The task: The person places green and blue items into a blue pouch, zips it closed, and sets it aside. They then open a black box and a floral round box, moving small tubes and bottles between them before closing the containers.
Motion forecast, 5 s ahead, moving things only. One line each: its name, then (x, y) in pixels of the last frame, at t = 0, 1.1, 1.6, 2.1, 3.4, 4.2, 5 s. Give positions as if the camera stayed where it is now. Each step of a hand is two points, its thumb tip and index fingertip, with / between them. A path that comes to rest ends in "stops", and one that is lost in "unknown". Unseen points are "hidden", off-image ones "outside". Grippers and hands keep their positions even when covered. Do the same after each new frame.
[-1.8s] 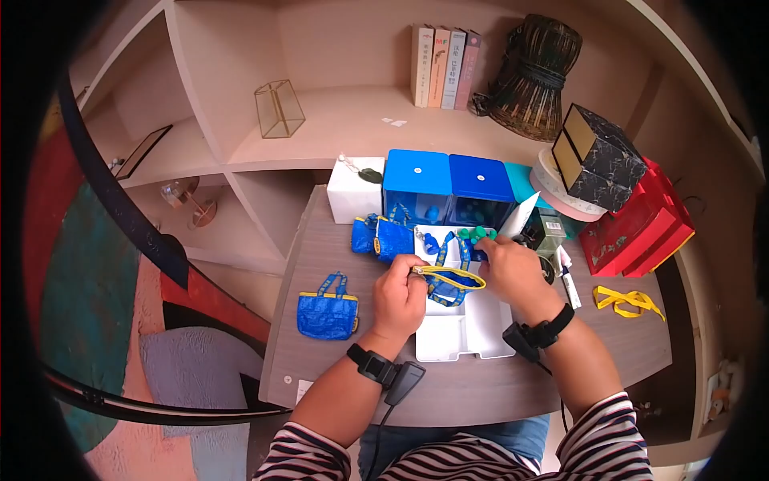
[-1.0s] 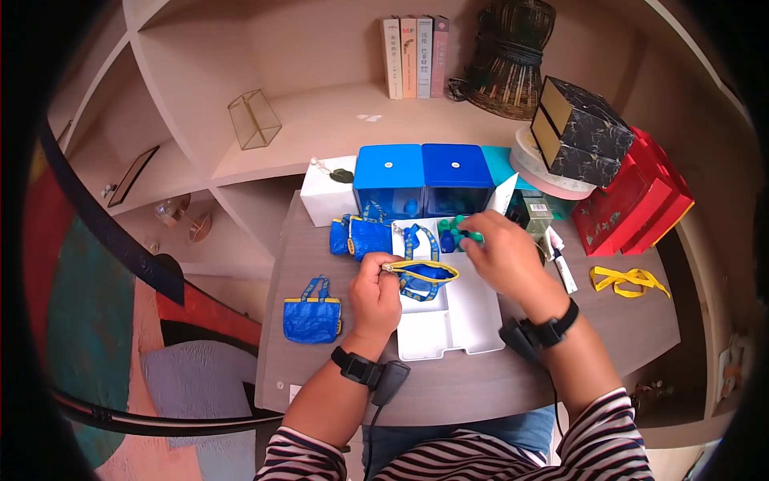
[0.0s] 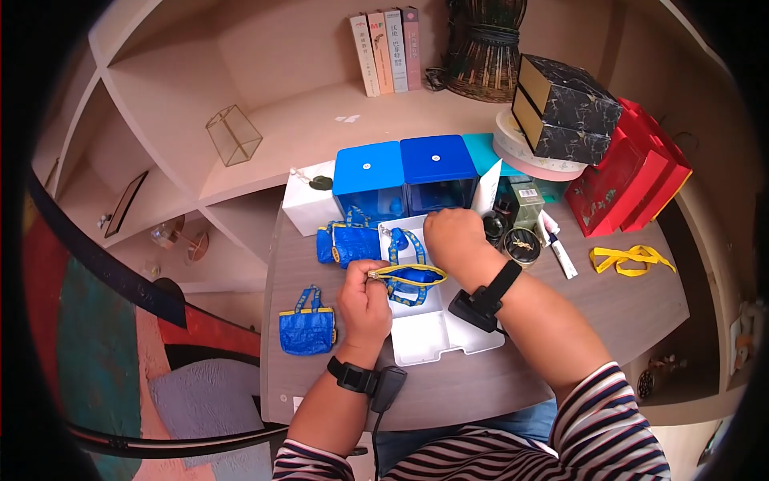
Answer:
small blue pouch with yellow zipper: (408, 281) (412, 280) (412, 280) (416, 287) (413, 278) (434, 295) (428, 288)
teal makeup sponge: hidden hidden (436, 254) (421, 276) (433, 267) (437, 293) (422, 282)
left hand: (371, 277)/(378, 267) (374, 275)/(381, 266) (380, 276)/(389, 264) (389, 274)/(398, 262) (380, 276)/(385, 259) (441, 304)/(441, 280) (427, 306)/(410, 254)
right hand: (441, 239)/(438, 235) (433, 253)/(444, 237) (432, 267)/(446, 251) (430, 282)/(442, 276) (429, 299)/(426, 255) (459, 296)/(459, 281) (457, 292)/(461, 282)

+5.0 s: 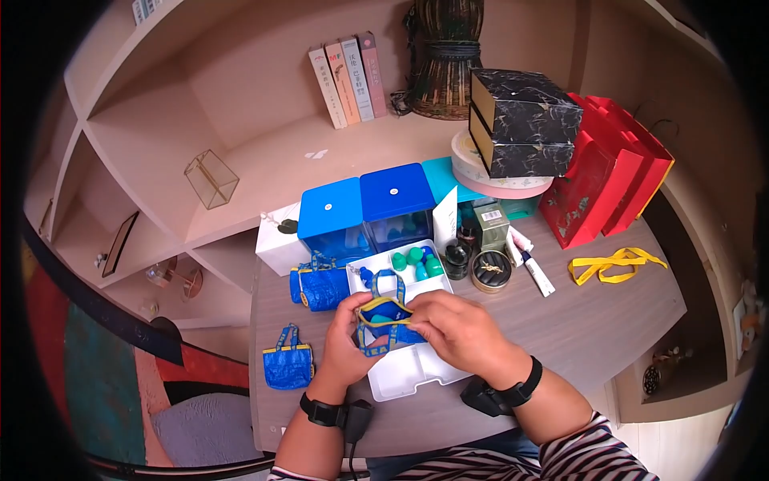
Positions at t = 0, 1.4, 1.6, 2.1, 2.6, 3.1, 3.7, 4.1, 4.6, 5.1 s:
small blue pouch with yellow zipper: (387, 325) (412, 334) (412, 333) (413, 336) (414, 337) (414, 336) (414, 336) (412, 334) (403, 336) (404, 334)
teal makeup sponge: (381, 320) (406, 329) (403, 329) (398, 330) (401, 328) (400, 327) (399, 327) (399, 325) (390, 327) hidden
green gourd-shaped makeup sponge: (433, 266) (433, 266) (433, 266) hidden hidden hidden hidden (432, 274) (412, 324) (412, 328)
left hand: (392, 341)/(370, 292) (420, 349)/(392, 294) (417, 348)/(392, 295) (411, 345)/(390, 299) (413, 345)/(391, 300) (414, 344)/(393, 300) (413, 343)/(391, 299) (412, 342)/(388, 297) (412, 343)/(386, 298) (414, 343)/(399, 314)
right hand: (414, 328)/(416, 319) (432, 297)/(433, 283) (435, 296)/(433, 283) (438, 268)/(426, 254) (435, 274)/(422, 261) (434, 270)/(426, 261) (438, 277)/(428, 266) (434, 287)/(438, 266) (426, 333)/(423, 312) (430, 344)/(431, 323)

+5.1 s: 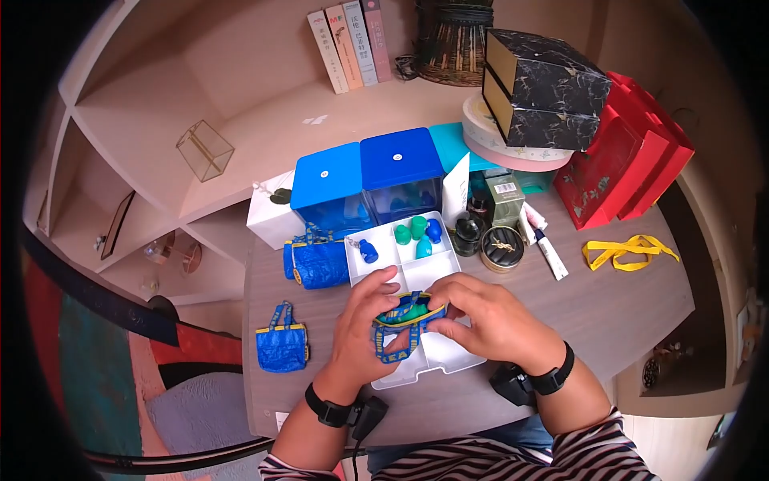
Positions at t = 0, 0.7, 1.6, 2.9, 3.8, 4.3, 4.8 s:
small blue pouch with yellow zipper: (406, 319) (414, 318) (409, 317) (417, 313) (425, 329) (423, 301) (415, 303)
green gourd-shaped makeup sponge: (415, 313) (426, 301) (415, 315) hidden hidden hidden hidden
left hand: (417, 328)/(400, 297) (417, 332)/(418, 305) (419, 335)/(411, 303) (415, 328)/(403, 297) (425, 327)/(413, 317) (400, 313)/(385, 315) (386, 314)/(370, 310)
right hand: (435, 330)/(436, 307) (438, 325)/(440, 310) (438, 325)/(444, 317) (445, 314)/(452, 299) (426, 328)/(419, 315) (469, 283)/(470, 278) (483, 254)/(478, 246)

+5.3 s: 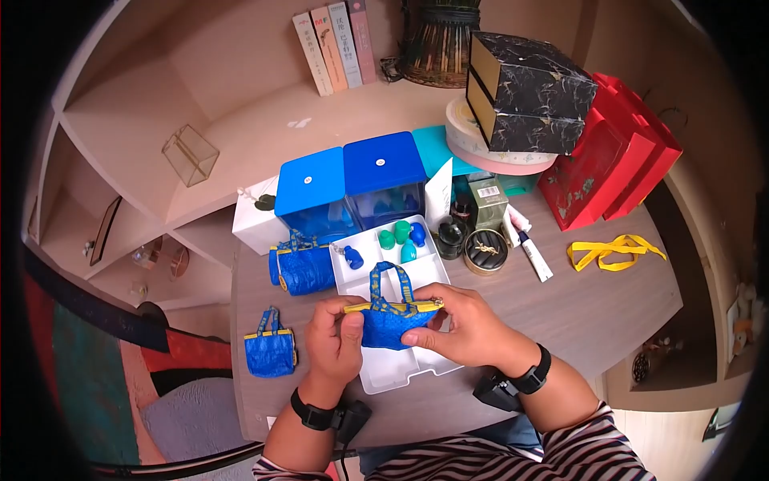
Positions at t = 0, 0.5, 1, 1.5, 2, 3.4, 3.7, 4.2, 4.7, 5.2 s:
small blue pouch with yellow zipper: (394, 323) (396, 314) (398, 303) (404, 310) (261, 262) (308, 252) stops
small blue pouch with yellow zipper: (270, 354) (270, 354) (270, 354) (270, 354) (270, 354) (273, 367) (283, 371) (416, 398) (418, 373) (419, 378)
left hand: (360, 316)/(353, 307) (401, 340)/(357, 280) (388, 326)/(354, 282) (356, 308)/(350, 293) (231, 259)/(239, 257) (277, 371)/(254, 352) (286, 386)/(262, 365) (399, 401)/(418, 378) (388, 385)/(384, 369) (402, 394)/(397, 379)
right hand: (403, 343)/(412, 300) (409, 334)/(419, 294) (406, 326)/(421, 294) (420, 326)/(428, 318) (474, 310)/(475, 298) (558, 317)/(556, 313) (553, 321)/(553, 316) (433, 401)/(437, 377) (455, 374)/(466, 359) (437, 395)/(430, 379)

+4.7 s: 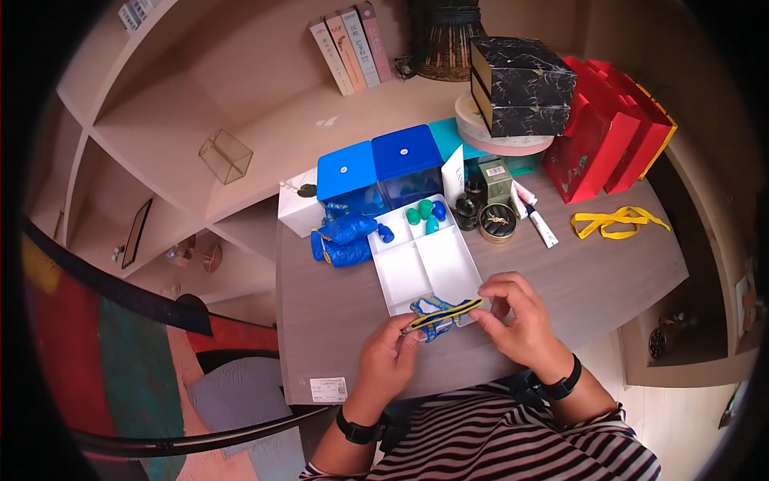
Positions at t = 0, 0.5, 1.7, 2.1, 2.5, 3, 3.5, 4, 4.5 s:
small blue pouch with yellow zipper: (442, 319) (443, 323) (362, 338) (361, 338) (358, 343) (353, 340) (350, 342) (339, 353) (352, 343)
green makeup sponge: (413, 215) (413, 215) hidden hidden hidden (415, 220) (351, 320) (342, 351) (355, 346)
left hand: (418, 333)/(415, 319) (430, 338)/(425, 325) (341, 357)/(341, 350) (342, 359)/(341, 353) stops
right hand: (472, 316)/(480, 302) (458, 336)/(452, 319) (418, 216)/(416, 207) (413, 217)/(413, 210) (413, 212)/(415, 212) (424, 220)/(415, 211) (369, 322)/(356, 312) (356, 350)/(348, 343) (367, 256)/(366, 246)

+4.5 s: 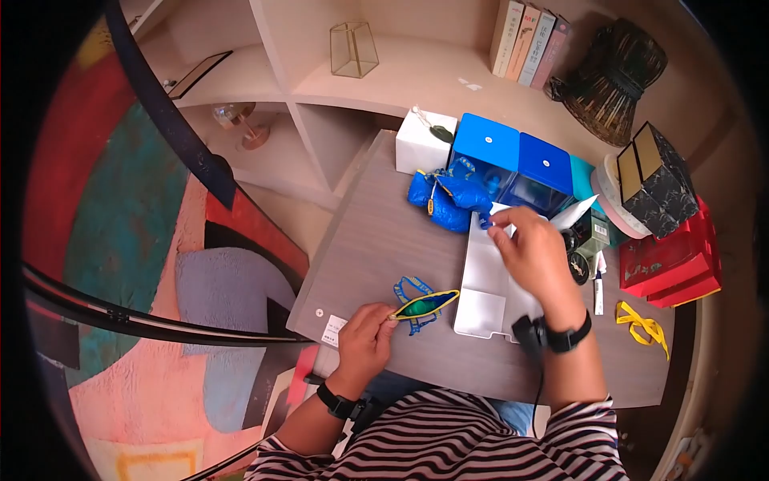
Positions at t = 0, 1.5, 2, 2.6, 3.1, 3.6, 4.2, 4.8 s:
blue gourd-shaped makeup sponge: (485, 220) (429, 301) (428, 301) (431, 301) hidden hidden hidden hidden
blue teardrop makeup sponge: hidden hidden hidden (518, 213) (418, 285) (421, 299) hidden hidden
right hand: (495, 234)/(497, 225) (531, 235)/(531, 219) (528, 232)/(527, 216) (524, 229)/(519, 206) (422, 301)/(416, 274) (430, 308)/(419, 286) (448, 312)/(442, 302) (402, 329)/(400, 320)

